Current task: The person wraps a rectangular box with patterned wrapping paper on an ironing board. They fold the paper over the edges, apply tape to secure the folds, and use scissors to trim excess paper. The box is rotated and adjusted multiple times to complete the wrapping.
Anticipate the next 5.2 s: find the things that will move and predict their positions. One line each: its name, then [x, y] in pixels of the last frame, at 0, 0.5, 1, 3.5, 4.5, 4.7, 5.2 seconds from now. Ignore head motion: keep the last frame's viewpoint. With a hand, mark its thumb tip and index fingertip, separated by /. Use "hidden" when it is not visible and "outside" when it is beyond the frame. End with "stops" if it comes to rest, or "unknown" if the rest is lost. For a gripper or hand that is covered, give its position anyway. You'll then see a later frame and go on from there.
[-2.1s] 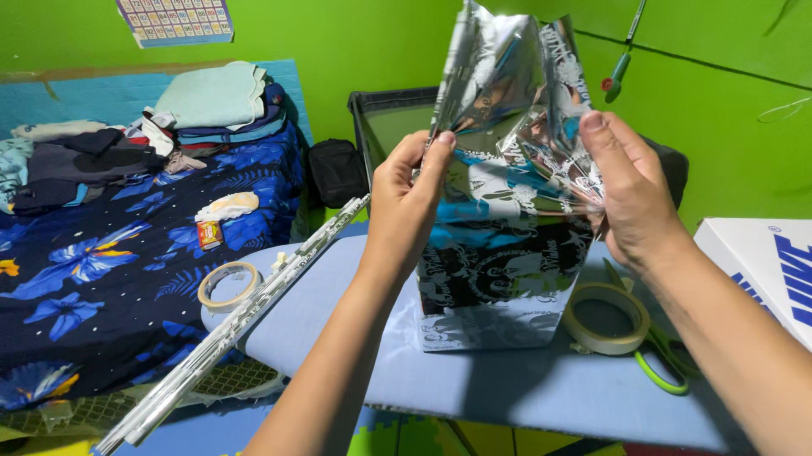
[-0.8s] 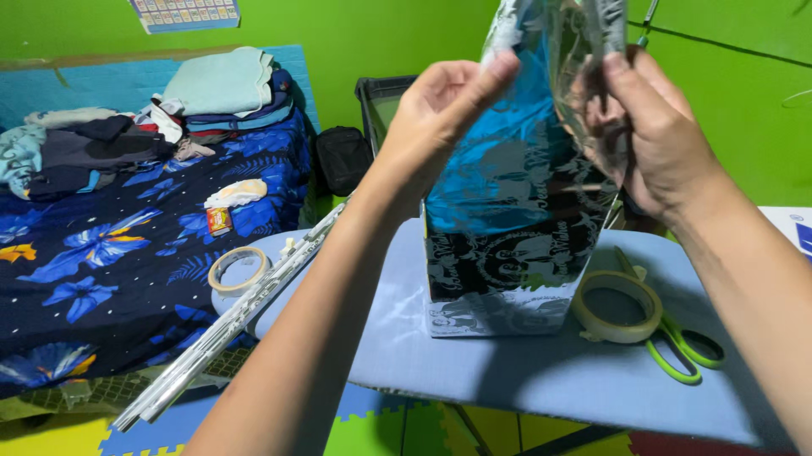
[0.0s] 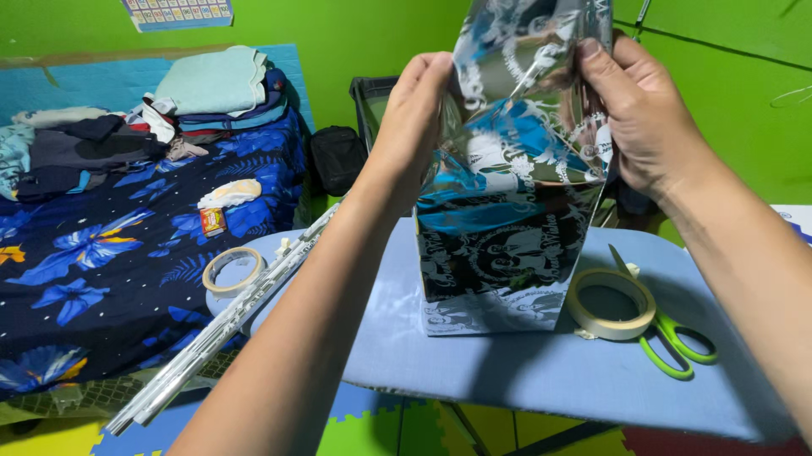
left hand: [447, 52]/[468, 68] [467, 47]/[493, 64] [465, 44]/[481, 67] outside [439, 28]/[453, 60] [443, 23]/[451, 30] [448, 83]/[464, 88]
right hand: [587, 51]/[567, 61] [596, 40]/[576, 63] [629, 51]/[603, 69] [587, 115]/[565, 122] [588, 90]/[581, 93] stops

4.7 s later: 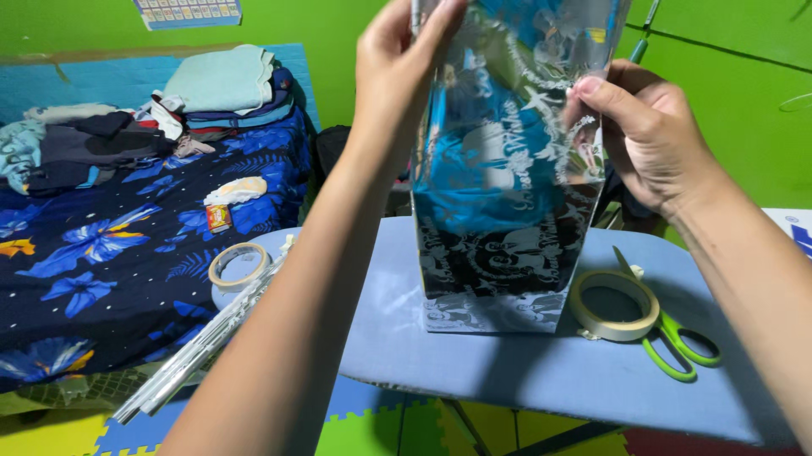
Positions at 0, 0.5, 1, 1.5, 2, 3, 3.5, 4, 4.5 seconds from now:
left hand: [443, 20]/[451, 27] [448, 80]/[464, 85] [468, 64]/[483, 62] [463, 34]/[476, 55] [458, 21]/[458, 51] [453, 25]/[475, 42] [462, 34]/[490, 59] [473, 40]/[487, 39] [483, 50]/[497, 77]
right hand: [586, 86]/[581, 92] [584, 90]/[580, 90] [579, 95]/[569, 95] [583, 70]/[569, 72] [595, 44]/[588, 50] [602, 69]/[589, 91] [558, 58]/[535, 69] [561, 58]/[554, 77] [532, 63]/[535, 63]

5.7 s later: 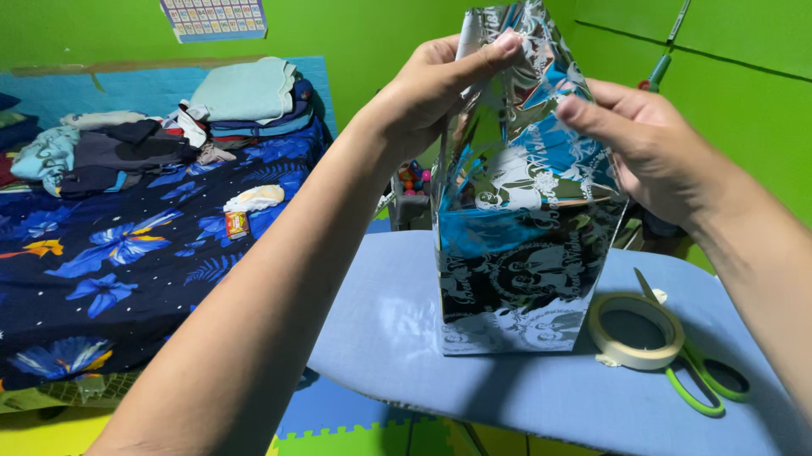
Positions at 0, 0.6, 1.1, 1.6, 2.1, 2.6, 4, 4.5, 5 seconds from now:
box wrapped in silver patterned paper: [528, 215] [528, 214] [534, 204] [522, 215] [529, 195] [539, 199] stops
left hand: [508, 46]/[520, 60] [492, 109]/[485, 86] [496, 62]/[500, 53] [519, 149]/[464, 109] [478, 222]/[437, 111] [514, 158]/[472, 135] [545, 165]/[554, 146] [530, 178]/[526, 153] [535, 172]/[538, 154]
right hand: [573, 110]/[544, 103] [629, 105]/[603, 115] [598, 104]/[609, 106] [574, 76]/[536, 93] [663, 78]/[652, 76] [606, 133]/[599, 114] [600, 112]/[624, 105] [592, 122]/[634, 93] [606, 144]/[617, 121]

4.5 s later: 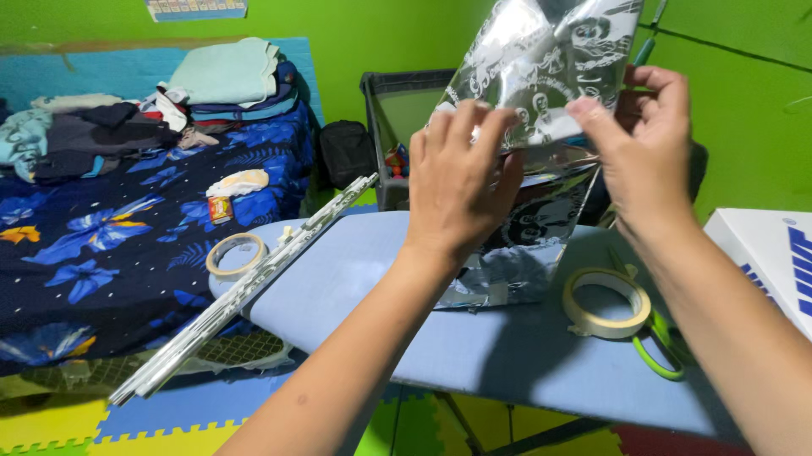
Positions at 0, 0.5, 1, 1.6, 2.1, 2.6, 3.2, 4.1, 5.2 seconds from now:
left hand: [522, 155]/[519, 129] [527, 150]/[530, 130] [548, 170]/[552, 140] [557, 152]/[566, 124] [510, 97]/[485, 68] [532, 132]/[477, 79] [502, 114]/[479, 89] [485, 96]/[465, 67] [564, 145]/[550, 137]
right hand: [586, 100]/[629, 71] [598, 124]/[610, 100] [598, 90]/[600, 99] [586, 140]/[604, 111] [616, 73]/[613, 83] [584, 66]/[605, 83] [526, 124]/[535, 112] [523, 132]/[559, 88] [583, 90]/[589, 90]

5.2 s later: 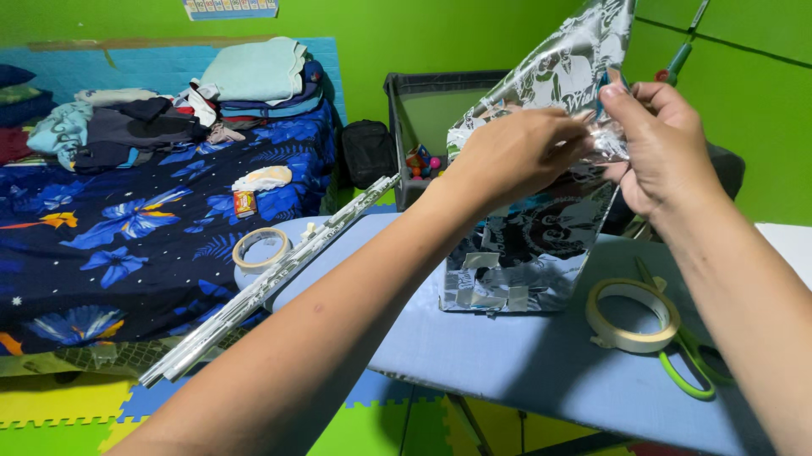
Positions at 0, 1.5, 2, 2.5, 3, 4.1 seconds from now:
left hand: [590, 148]/[576, 141] [526, 93]/[540, 26] [562, 33]/[569, 33] [584, 31]/[572, 25] [562, 161]/[520, 80] [497, 6]/outside
right hand: [611, 94]/[617, 95] [576, 154]/[578, 139] [577, 151]/[581, 139] [571, 160]/[586, 134] [612, 114]/[619, 91] [630, 58]/[613, 50]

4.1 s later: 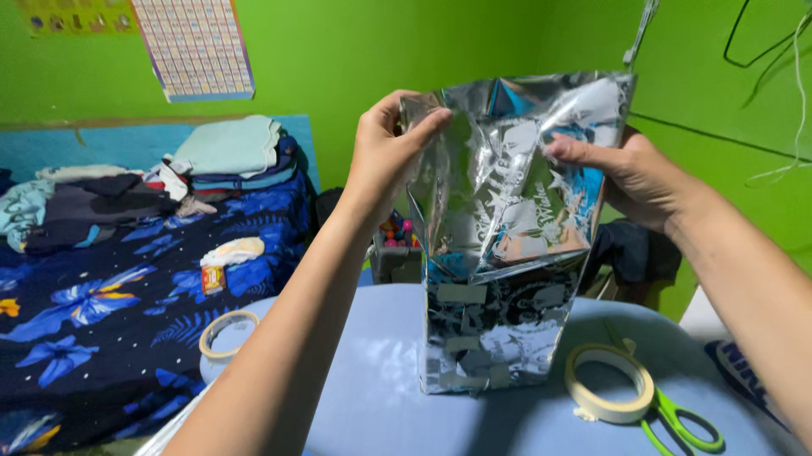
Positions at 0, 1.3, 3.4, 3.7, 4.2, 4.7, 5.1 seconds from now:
box wrapped in silver patterned paper: [502, 260] [518, 245] [500, 247] [507, 251] [509, 257] [516, 254] [516, 251]
left hand: [448, 110]/[443, 104] [521, 229]/[487, 217] [427, 191]/[385, 182] [463, 246]/[436, 232] [454, 233]/[420, 202] [486, 219]/[445, 199] [504, 224]/[478, 206]
right hand: [563, 149]/[550, 140] [600, 191]/[580, 165] [666, 40]/[635, 29] [591, 243]/[580, 240] [536, 229]/[528, 209] [526, 201]/[570, 172] [551, 186]/[593, 162]

